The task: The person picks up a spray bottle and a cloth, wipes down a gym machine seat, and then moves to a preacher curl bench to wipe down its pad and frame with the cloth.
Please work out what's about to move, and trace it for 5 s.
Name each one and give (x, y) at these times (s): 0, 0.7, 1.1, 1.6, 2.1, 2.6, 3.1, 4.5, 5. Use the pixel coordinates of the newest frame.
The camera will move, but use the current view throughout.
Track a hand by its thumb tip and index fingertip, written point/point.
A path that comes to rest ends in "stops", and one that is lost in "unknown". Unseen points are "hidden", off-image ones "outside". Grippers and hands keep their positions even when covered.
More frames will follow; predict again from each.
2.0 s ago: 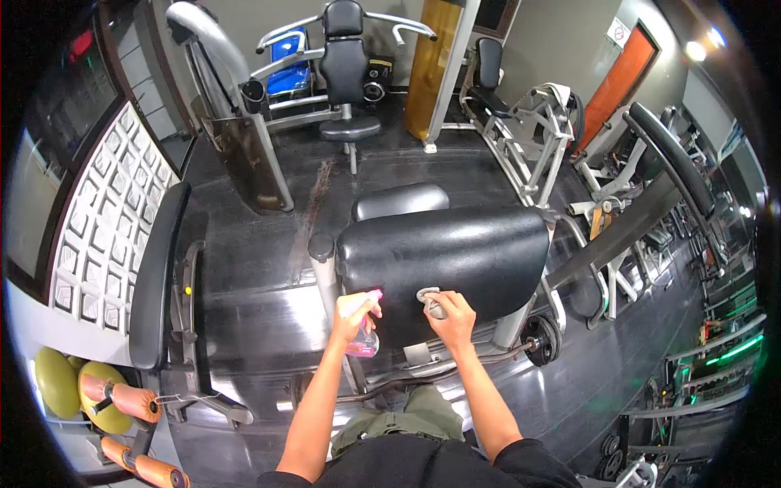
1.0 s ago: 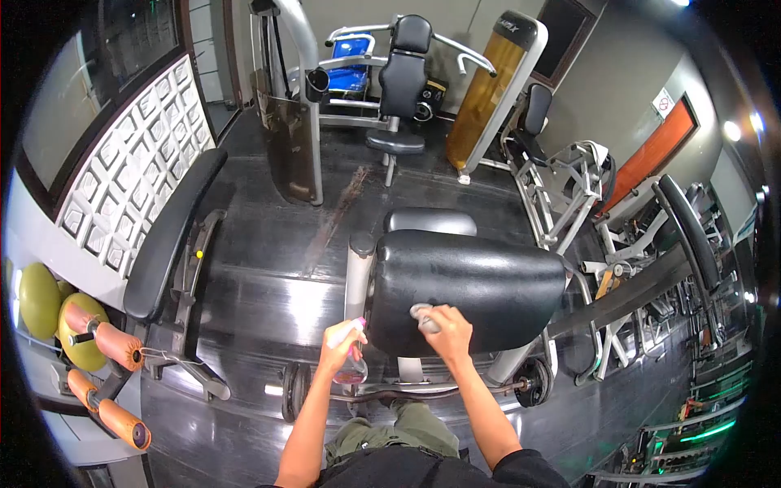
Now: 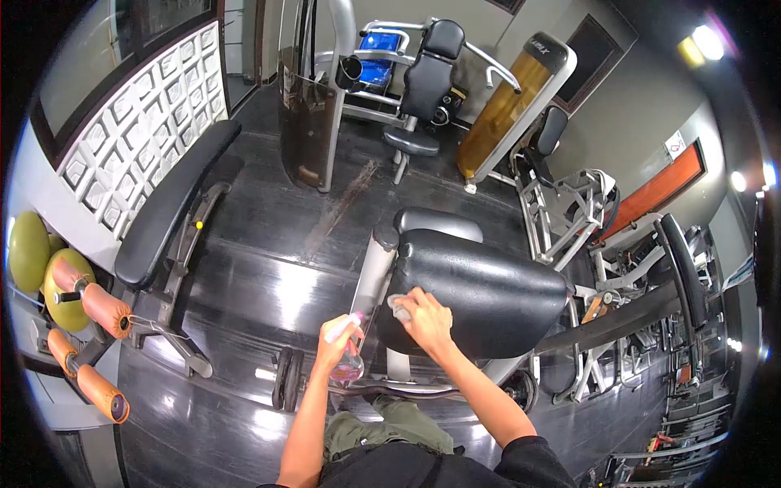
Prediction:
clear spray bottle with pink and white nozzle: (348, 353) (347, 359) (345, 364) (340, 367) (343, 364) (351, 359) (358, 357) (397, 376) (419, 383)
gray cleaning cloth: (399, 307) (423, 305) (392, 322) (399, 325) (398, 333) (402, 339) (415, 339) (437, 352) (461, 347)
left hand: (356, 321)/(360, 327) (354, 327)/(359, 329) (353, 334)/(358, 335) (347, 336)/(350, 340) (353, 334)/(356, 338) (365, 332)/(368, 333) (374, 331)/(375, 333) (406, 353)/(407, 351) (430, 359)/(426, 350)
right hand: (404, 315)/(399, 303) (389, 311)/(392, 309) (400, 328)/(391, 318) (390, 327)/(382, 320) (407, 342)/(401, 333) (411, 348)/(406, 336) (423, 350)/(420, 336) (442, 360)/(439, 351) (464, 353)/(464, 347)

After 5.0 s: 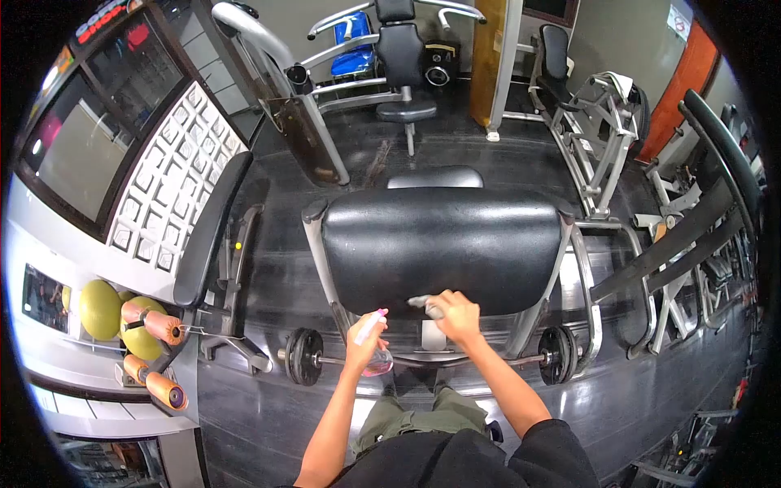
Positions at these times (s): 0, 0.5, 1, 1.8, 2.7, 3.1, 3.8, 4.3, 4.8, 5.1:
clear spray bottle with pink and white nozzle: (376, 346) (398, 354) (405, 351) (439, 320) (467, 306) stops
gray cleaning cloth: (428, 306) (454, 301) (474, 296) (483, 314) (535, 292) (549, 279) (527, 313) (530, 311) (510, 324) (503, 316)
left hand: (382, 320)/(385, 312) (402, 327)/(406, 320) (410, 324)/(413, 318) (456, 289)/(454, 292) (487, 286)/(484, 291) stops
right hand: (436, 312)/(431, 305) (458, 304)/(458, 298) (476, 301)/(478, 293) (487, 318)/(486, 310) (534, 294)/(540, 288) (549, 274)/(550, 270) (535, 299)/(534, 298) (533, 301)/(535, 299) (530, 312)/(525, 311) (492, 318)/(513, 306)

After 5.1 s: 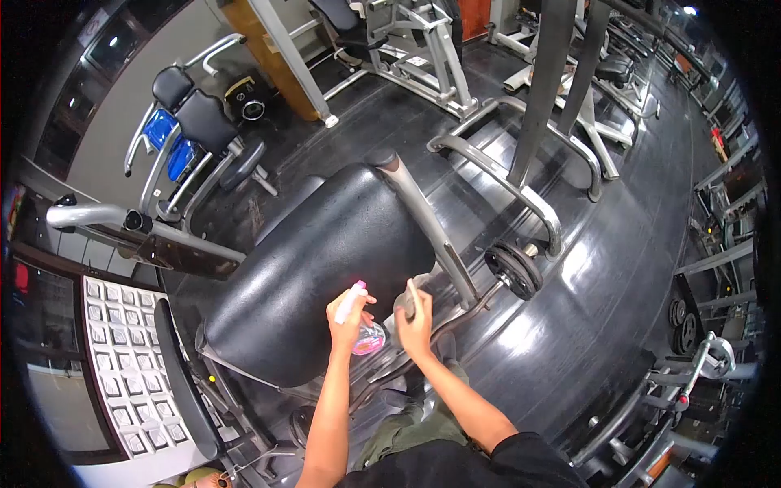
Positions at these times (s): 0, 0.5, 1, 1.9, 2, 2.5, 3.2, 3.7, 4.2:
clear spray bottle with pink and white nozzle: (365, 326) (365, 325) (358, 336) (279, 385) (278, 385) (275, 388) (273, 391) (256, 396) (260, 403)
gray cleaning cloth: (410, 298) (432, 258) (411, 284) (357, 336) (354, 344) (333, 360) (326, 364) (326, 368) (320, 373)
left hand: (362, 295)/(368, 292) (362, 295)/(366, 287) (354, 314)/(359, 308) (279, 365)/(285, 364) (281, 366)/(287, 366) (279, 370)/(286, 372) (275, 372)/(284, 372) (251, 375)/(258, 368) (252, 383)/(262, 381)
right hand: (402, 307)/(412, 281) (424, 264)/(436, 248) (414, 298)/(410, 281) (356, 347)/(358, 335) (356, 348)/(357, 338) (332, 370)/(334, 362) (315, 370)/(326, 365) (317, 371)/(325, 366) (316, 374)/(320, 371)

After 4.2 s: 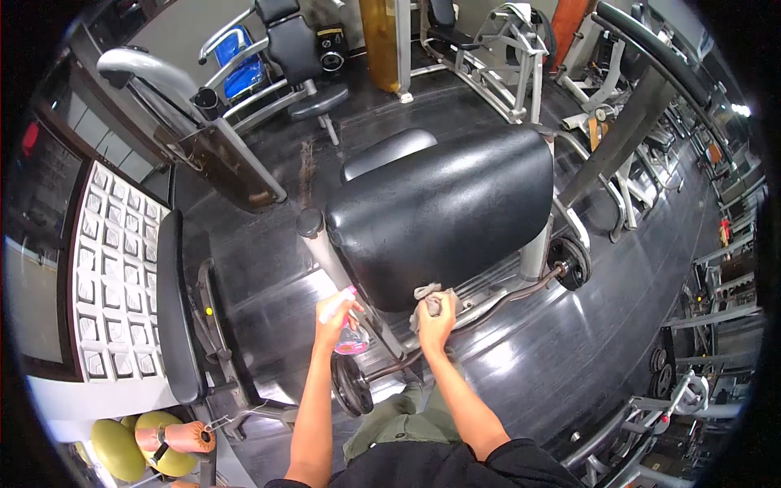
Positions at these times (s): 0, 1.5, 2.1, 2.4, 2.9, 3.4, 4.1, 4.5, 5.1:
clear spray bottle with pink and white nozzle: (348, 327) (349, 350) (361, 346) (364, 345) (356, 364) (347, 375) (300, 325) (282, 324) (289, 308)
gray cleaning cloth: (431, 301) (426, 317) (439, 312) (402, 327) (432, 317) (399, 323) (358, 335) (334, 255) (350, 274)
left hand: (350, 299)/(357, 300) (350, 327)/(356, 329) (366, 319)/(371, 324) (371, 318)/(375, 319) (344, 338)/(350, 335) (333, 342)/(341, 348) (306, 290)/(309, 302) (288, 291)/(294, 301) (297, 278)/(302, 281)
right hand: (424, 302)/(431, 299) (433, 301)/(428, 301) (450, 290)/(445, 295) (414, 306)/(409, 308) (442, 308)/(426, 290) (400, 329)/(386, 302) (352, 339)/(365, 308) (330, 267)/(343, 245) (343, 278)/(359, 265)

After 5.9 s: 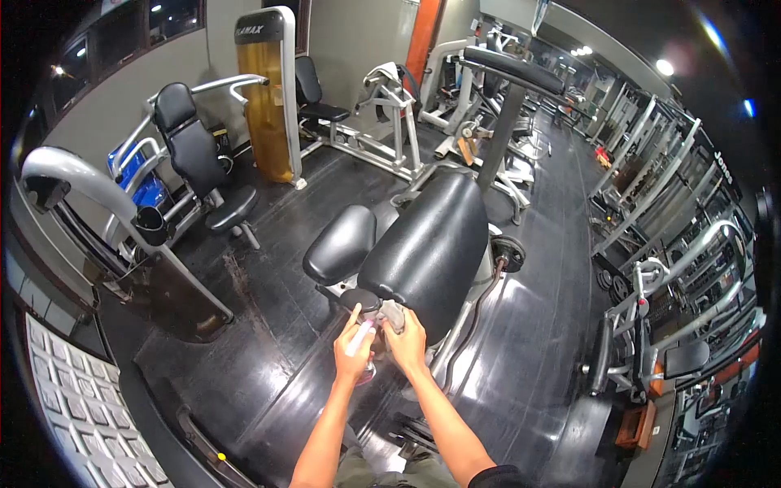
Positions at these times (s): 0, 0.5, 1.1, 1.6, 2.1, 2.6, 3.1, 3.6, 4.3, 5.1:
clear spray bottle with pink and white nozzle: (364, 353) (358, 353) (356, 353) (357, 352) (350, 355) (329, 375) (323, 372) (319, 369) (317, 369) (325, 381)
gray cleaning cloth: (392, 316) (397, 322) (403, 331) (414, 351) (391, 357) (382, 341) (343, 289) (361, 305) (356, 324) (380, 345)
left hand: (371, 333)/(371, 334) (368, 335)/(369, 340) (367, 337)/(366, 340) (363, 339)/(365, 340) (361, 340)/(362, 342) (329, 354)/(336, 352) (324, 352)/(329, 353) (319, 348)/(326, 350) (317, 350)/(323, 354) (323, 361)/(329, 362)
right hand: (385, 320)/(395, 307) (391, 327)/(402, 315) (397, 334)/(408, 325) (410, 354)/(420, 348) (391, 366)/(392, 351) (387, 350)/(382, 331) (347, 297)/(347, 280) (364, 311)/(362, 293) (365, 334)/(347, 321) (388, 341)/(372, 333)

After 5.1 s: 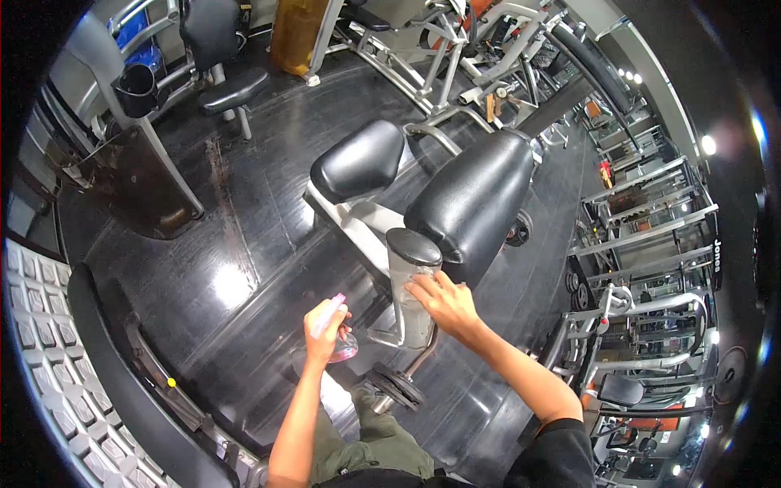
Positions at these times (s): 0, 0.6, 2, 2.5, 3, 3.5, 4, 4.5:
clear spray bottle with pink and white nozzle: (339, 333) (331, 338) (345, 336) (348, 337) (351, 339) (358, 323) (370, 335) (376, 336)
gray cleaning cloth: (416, 303) (397, 303) (391, 314) (411, 317) (394, 318) (377, 315) (411, 329) (399, 326)
left hand: (342, 308)/(346, 309) (332, 314)/(336, 310) (349, 312)/(352, 306) (356, 315)/(356, 308) (359, 317)/(359, 313) (364, 303)/(361, 302) (379, 321)/(374, 326) (383, 322)/(378, 326)
right hand: (426, 300)/(410, 286) (401, 312)/(406, 291) (399, 312)/(415, 315) (412, 322)/(429, 317) (393, 323)/(409, 323) (392, 318)/(399, 324) (409, 334)/(425, 331) (399, 326)/(412, 327)

